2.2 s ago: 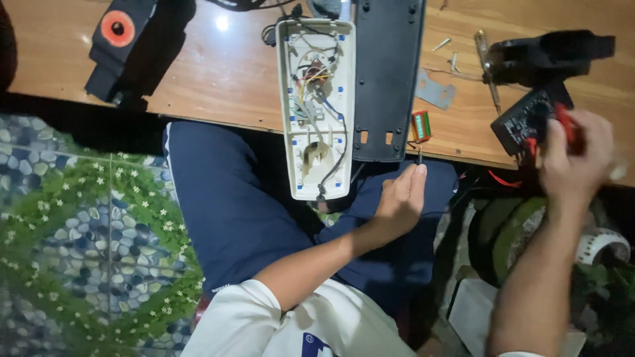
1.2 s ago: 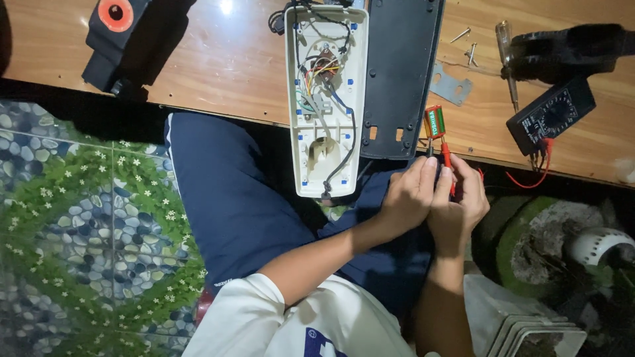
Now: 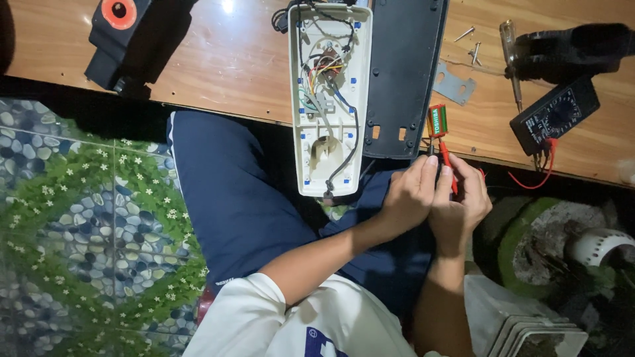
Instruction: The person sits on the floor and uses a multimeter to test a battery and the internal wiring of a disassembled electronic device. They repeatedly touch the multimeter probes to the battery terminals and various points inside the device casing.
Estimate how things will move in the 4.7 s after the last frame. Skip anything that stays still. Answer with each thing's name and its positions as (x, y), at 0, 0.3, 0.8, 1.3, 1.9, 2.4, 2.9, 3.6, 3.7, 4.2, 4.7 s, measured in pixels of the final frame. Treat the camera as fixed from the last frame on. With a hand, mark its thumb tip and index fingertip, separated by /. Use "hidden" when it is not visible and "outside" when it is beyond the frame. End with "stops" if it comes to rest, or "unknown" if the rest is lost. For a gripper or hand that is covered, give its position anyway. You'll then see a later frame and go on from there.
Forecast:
red multimeter probe: (449, 165) (450, 162) (448, 164) (538, 179) (574, 122) (568, 116) (505, 165) (450, 163) stops
black multimeter probe: (431, 152) (431, 152) (431, 153) (433, 159) (439, 163) (440, 163) (434, 156) (432, 151) stops
left hand: (434, 167)/(436, 156) (438, 166)/(435, 157) (438, 167)/(440, 158) (433, 173)/(435, 174) (439, 177)/(440, 188) (434, 177)/(441, 185) (433, 170)/(435, 179) (445, 164)/(442, 159) (445, 163)/(441, 161) (447, 166)/(449, 163) (449, 164)/(447, 160)
right hand: (446, 166)/(449, 156) (450, 166)/(453, 154) (447, 166)/(451, 155) (525, 174)/(535, 175) (571, 128)/(573, 114) (576, 126)/(561, 111) (491, 165)/(502, 147) (449, 166)/(452, 159) (448, 166)/(452, 159) (448, 167)/(451, 160) (444, 166)/(447, 160)

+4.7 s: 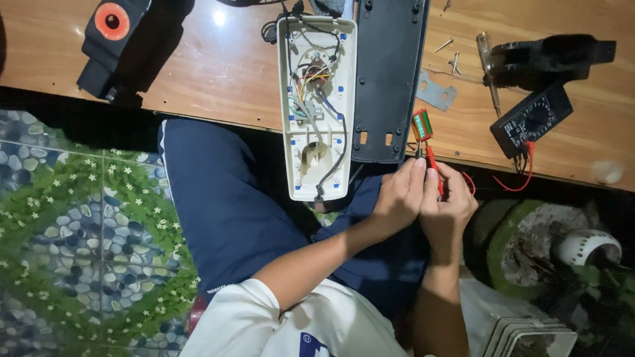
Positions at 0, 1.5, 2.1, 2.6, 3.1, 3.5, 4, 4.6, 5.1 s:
red multimeter probe: (434, 167) (553, 109) (559, 108) (540, 131) (439, 165) stops
black multimeter probe: (419, 155) (433, 175) (434, 175) (425, 169) (418, 157) (419, 153) stops
left hand: (436, 166)/(434, 163) (427, 188)/(429, 197) (432, 189)/(431, 199) (425, 180)/(421, 194) (428, 165)/(423, 171) (427, 166)/(421, 154) (428, 168)/(423, 158) (428, 162)/(428, 153) (424, 168)/(425, 158)
right hand: (432, 168)/(434, 162) (543, 120)/(547, 146) (545, 120)/(551, 138) (541, 147)/(533, 150) (435, 166)/(442, 157) (432, 165)/(439, 157) stops

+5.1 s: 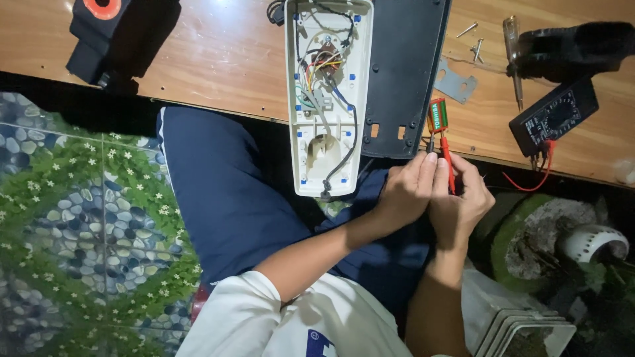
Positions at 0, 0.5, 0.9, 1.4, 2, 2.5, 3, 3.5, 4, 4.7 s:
red multimeter probe: (447, 161) (448, 161) (448, 161) (449, 161) (450, 162) (449, 162) (517, 176) (584, 131) stops
black multimeter probe: (431, 148) (431, 148) (432, 147) (432, 146) (432, 144) (431, 144) (442, 169) (449, 178) (451, 175) (448, 173)
left hand: (434, 165)/(435, 154) (440, 165)/(442, 152) (440, 171)/(438, 150) (441, 166)/(438, 147) (439, 158)/(442, 161) (439, 157)/(438, 160) (432, 182)/(439, 189) (433, 196)/(443, 202) (447, 190)/(438, 205) (433, 192)/(449, 186)
right hand: (443, 158)/(449, 152) (443, 159)/(449, 152) (444, 158)/(449, 152) (443, 159)/(449, 152) (443, 158)/(447, 153) (444, 159)/(448, 152) (503, 179)/(514, 180) (567, 113)/(565, 132) (564, 110)/(562, 131) (556, 125)/(577, 106)

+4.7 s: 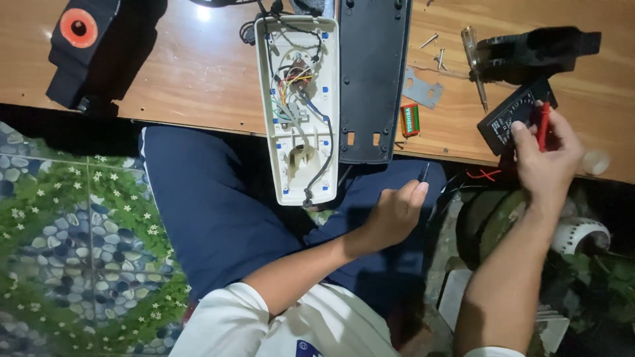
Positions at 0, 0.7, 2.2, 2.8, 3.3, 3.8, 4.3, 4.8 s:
red multimeter probe: (544, 126) (553, 119) (420, 165) (418, 160) (419, 158) (419, 157) (421, 158) (425, 162)
black multimeter probe: (424, 175) (424, 176) (406, 153) stops
left hand: (412, 195)/(425, 188) (422, 189)/(415, 205) (415, 166)/(416, 155) (420, 168)/(417, 148) (418, 161)/(417, 153) (418, 162)/(417, 144) (423, 160)/(418, 142) (410, 162)/(409, 149)
right hand: (518, 124)/(535, 105) (517, 119)/(531, 106) (418, 165)/(424, 156) (416, 158)/(421, 150) (416, 156)/(422, 148) (417, 156)/(421, 147) (419, 154)/(422, 147) (424, 163)/(429, 154)

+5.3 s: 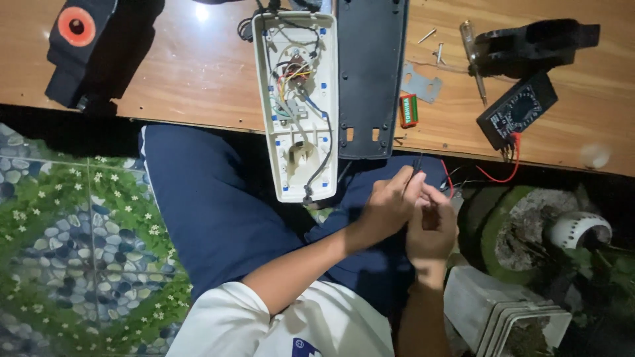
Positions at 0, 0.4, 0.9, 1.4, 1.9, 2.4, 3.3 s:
red multimeter probe: (422, 193) (393, 190) (397, 205) (401, 220) stops
black multimeter probe: (416, 172) (411, 191) (406, 211) (401, 221) (397, 230) stops
left hand: (410, 180)/(410, 167) (395, 193)/(385, 198) (408, 220)/(390, 221) (405, 227)/(389, 227) (400, 223)/(384, 228) stops
right hand: (423, 202)/(429, 185) (460, 190)/(484, 174) (508, 156)/(523, 149) (507, 162)/(516, 155) (504, 164)/(511, 161) stops

